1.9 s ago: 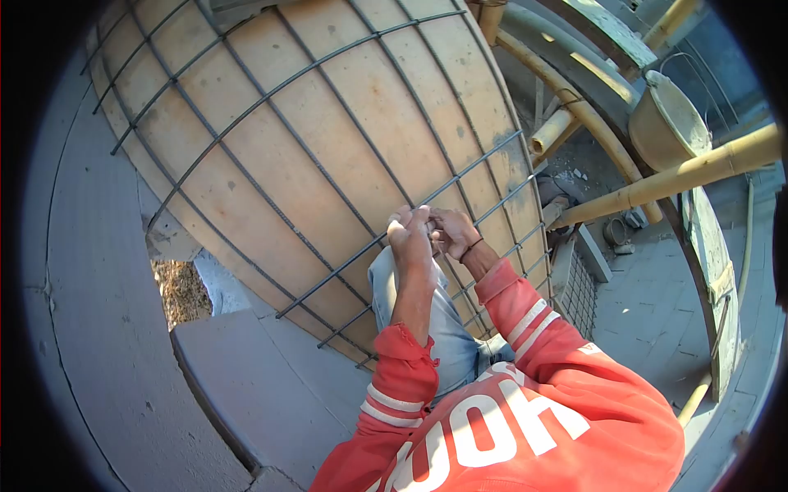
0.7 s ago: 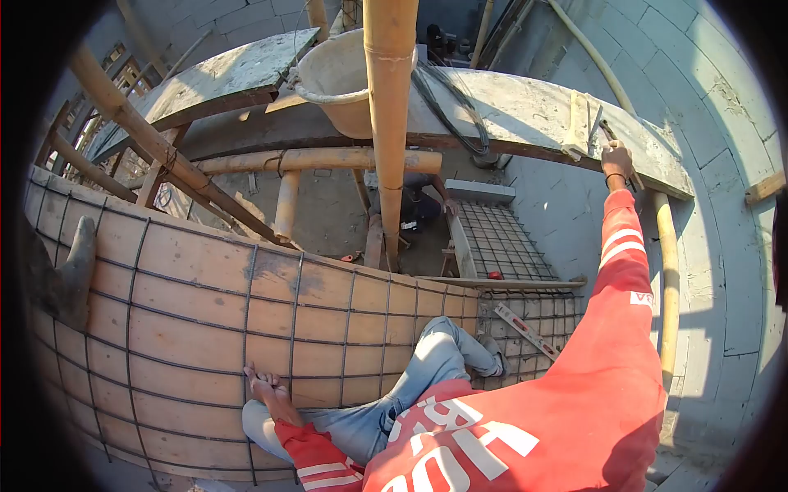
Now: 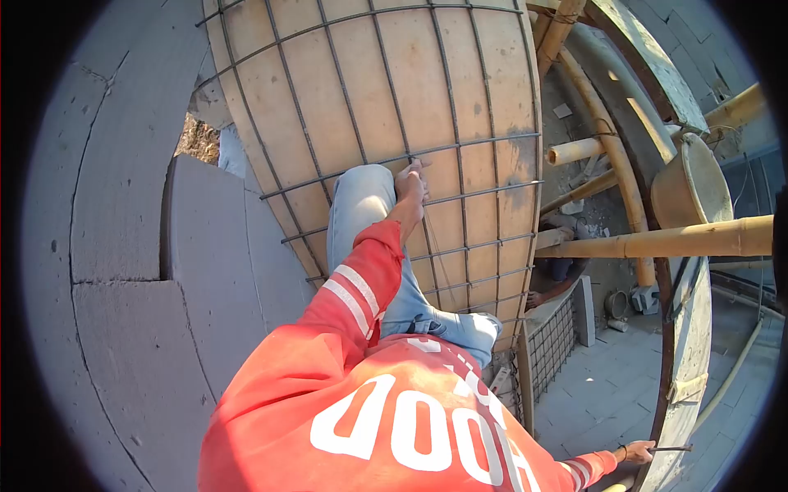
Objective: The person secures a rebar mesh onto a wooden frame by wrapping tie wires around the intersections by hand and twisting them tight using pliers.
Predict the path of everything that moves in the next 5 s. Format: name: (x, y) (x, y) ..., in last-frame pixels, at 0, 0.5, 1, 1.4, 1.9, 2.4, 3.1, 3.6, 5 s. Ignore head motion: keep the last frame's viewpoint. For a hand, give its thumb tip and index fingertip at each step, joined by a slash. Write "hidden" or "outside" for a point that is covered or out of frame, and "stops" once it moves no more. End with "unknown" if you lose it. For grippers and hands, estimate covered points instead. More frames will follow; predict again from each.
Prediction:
long-handled metal pliers: (659, 450) (562, 296) (433, 172) (426, 166) (421, 172) (417, 178) (403, 168) (414, 175) (412, 170)
thin tie wire: (433, 250) (439, 232) (433, 233) (424, 226) hidden hidden hidden hidden hidden
left hand: (417, 156)/(427, 161) (406, 189)/(412, 177) (424, 183)/(422, 179) (413, 171)/(398, 164) (414, 165)/(394, 156) (378, 144)/(345, 124) (422, 165)/(399, 161) (433, 148)/(444, 153) (431, 150)/(436, 163)
right hand: (655, 438)/(646, 447) (549, 321)/(550, 305) (479, 211)/(470, 187) (471, 201)/(463, 178) (468, 204)/(458, 187) (450, 213)/(449, 203) (445, 209)/(449, 197) (433, 218)/(440, 207) (433, 206)/(441, 192)

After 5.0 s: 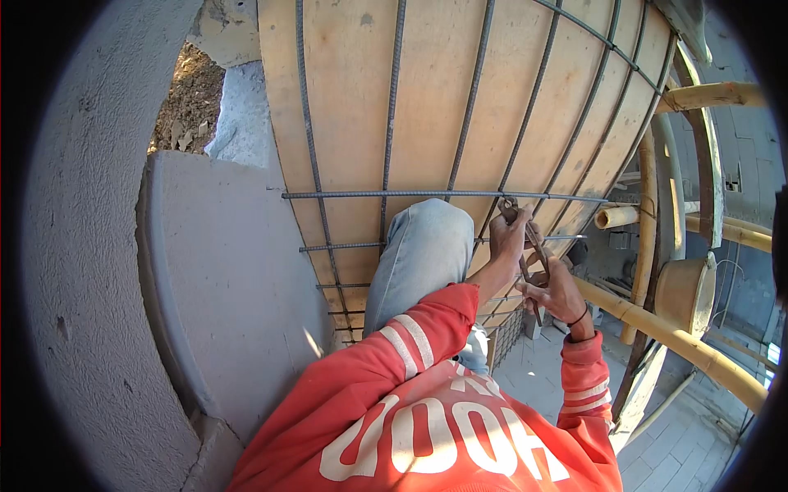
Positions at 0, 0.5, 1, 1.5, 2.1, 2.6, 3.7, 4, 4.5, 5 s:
long-handled metal pliers: (527, 242) (518, 247) (511, 246) (523, 244) (520, 240) (517, 243) (537, 231) (521, 247) (515, 244) (520, 248)
left hand: (530, 203)/(528, 217) (523, 200)/(524, 218) (521, 205)/(517, 231) (532, 204)/(533, 220) (525, 199)/(527, 217) (523, 196)/(516, 220) (538, 206)/(534, 221) (533, 202)/(523, 219) (528, 204)/(519, 225) (533, 200)/(530, 221)
right hand: (523, 277)/(529, 257) (519, 290)/(519, 278) (508, 284)/(528, 276) (511, 289)/(534, 273) (522, 280)/(529, 263) (517, 280)/(532, 270) (537, 256)/(553, 259) (517, 285)/(520, 292) (508, 285)/(520, 276) (505, 287)/(519, 287)

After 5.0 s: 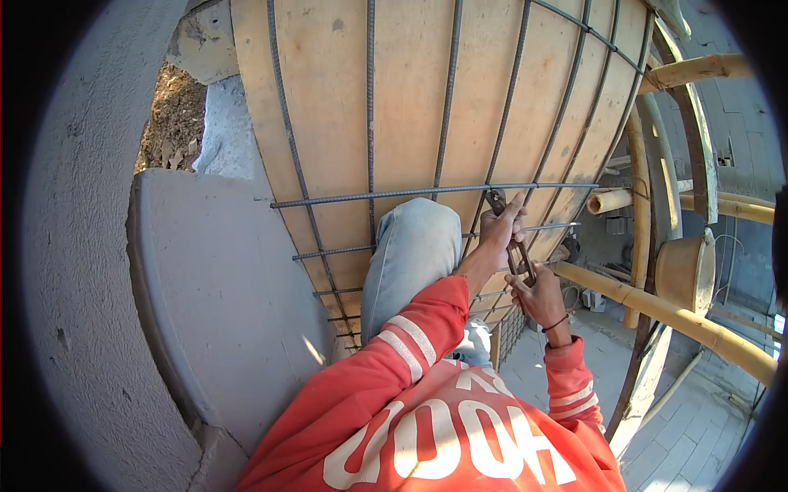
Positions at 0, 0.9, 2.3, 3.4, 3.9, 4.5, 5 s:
long-handled metal pliers: (512, 240) (508, 242) (524, 260) (548, 281) (585, 284) (502, 264) (535, 327)
thin tie wire: hidden hidden hidden (536, 281) (525, 274) (509, 271) (541, 270)
left hand: (520, 190)/(519, 211) (516, 202)/(511, 224) (559, 230)/(551, 240) (565, 246)/(559, 243) (530, 209)/(521, 199) (506, 217)/(501, 209) (559, 243)/(555, 240)
right hand: (500, 280)/(515, 278) (510, 272)/(529, 266) (531, 282)/(505, 273) (548, 293)/(552, 268) (599, 273)/(609, 253) (506, 253)/(507, 252) (560, 276)/(546, 266)

